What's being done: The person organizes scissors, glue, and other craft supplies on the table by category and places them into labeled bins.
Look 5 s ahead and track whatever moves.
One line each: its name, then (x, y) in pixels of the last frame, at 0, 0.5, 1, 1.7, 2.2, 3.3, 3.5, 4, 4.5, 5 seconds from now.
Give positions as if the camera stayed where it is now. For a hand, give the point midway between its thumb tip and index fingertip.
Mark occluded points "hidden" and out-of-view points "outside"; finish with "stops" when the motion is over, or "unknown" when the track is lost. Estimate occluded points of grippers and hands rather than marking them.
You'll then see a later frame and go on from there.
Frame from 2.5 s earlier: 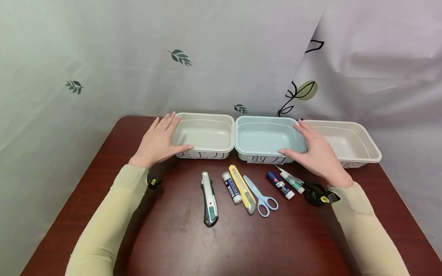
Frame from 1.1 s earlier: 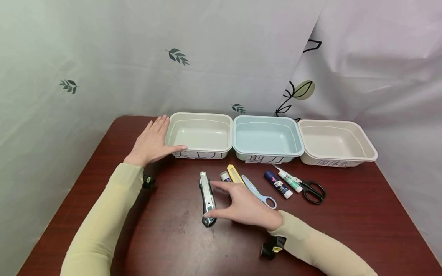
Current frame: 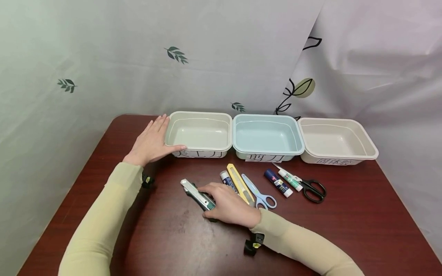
silver and green utility knife: (199, 197) (196, 198) (197, 197) (205, 167) (217, 123) (203, 131) (202, 132) (205, 136) stops
right hand: (196, 203) (195, 204) (196, 202) (206, 171) (216, 125) (203, 130) (203, 132) (200, 123) (205, 114) (219, 125)

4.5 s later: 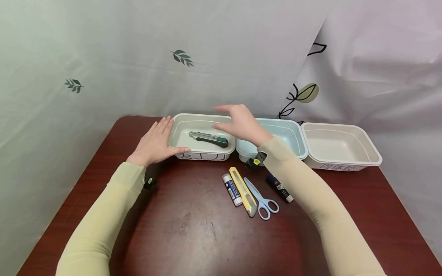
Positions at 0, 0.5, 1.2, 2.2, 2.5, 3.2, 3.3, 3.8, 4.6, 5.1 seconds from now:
yellow utility knife: (243, 191) (243, 191) (243, 191) (243, 191) (244, 189) (239, 188) (238, 188) (240, 186) (242, 179) (242, 173)
blue glue stick with white ends: (232, 189) (232, 189) (232, 189) (232, 189) (232, 189) (224, 193) (223, 194) (226, 191) stops
right hand: (210, 116) (224, 128) (242, 156) (242, 198) (240, 199) (238, 196) (238, 195) (243, 191) (247, 185) (247, 178)

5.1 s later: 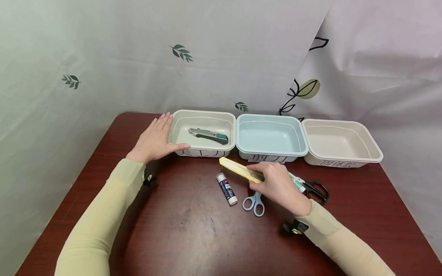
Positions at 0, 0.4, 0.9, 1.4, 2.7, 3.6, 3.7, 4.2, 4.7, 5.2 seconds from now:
yellow utility knife: (242, 170) (240, 164) (240, 143) (235, 118) (201, 120) (200, 140) stops
right hand: (247, 176) (245, 169) (244, 149) (240, 123) (205, 125) (207, 140) (205, 139) (201, 123) (217, 125) (235, 131)

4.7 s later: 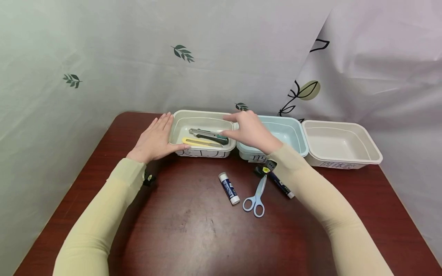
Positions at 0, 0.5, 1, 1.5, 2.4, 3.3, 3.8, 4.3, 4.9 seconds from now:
right hand: (218, 126) (235, 132) (249, 144) (254, 167) (258, 198) (252, 201) (257, 199) (263, 202) (263, 203)

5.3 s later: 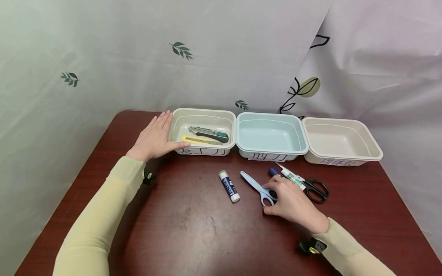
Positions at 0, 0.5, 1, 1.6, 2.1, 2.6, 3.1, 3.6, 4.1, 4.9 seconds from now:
light blue scissors: (260, 189) (263, 180) (269, 165) (275, 148) (287, 127) (286, 117) (281, 115) (271, 130) (269, 134) (268, 140)
right hand: (263, 199) (264, 189) (270, 174) (275, 158) (287, 137) (287, 126) (282, 123) (273, 136) (272, 139) (272, 133)

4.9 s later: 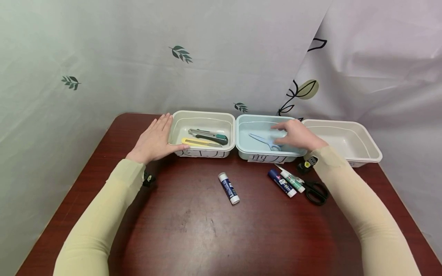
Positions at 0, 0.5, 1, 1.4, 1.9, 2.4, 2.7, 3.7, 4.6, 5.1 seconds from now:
right hand: (271, 134) (274, 128) (279, 126) (285, 130) (292, 141) (297, 154) (300, 163) (310, 183) (311, 188) (313, 187)

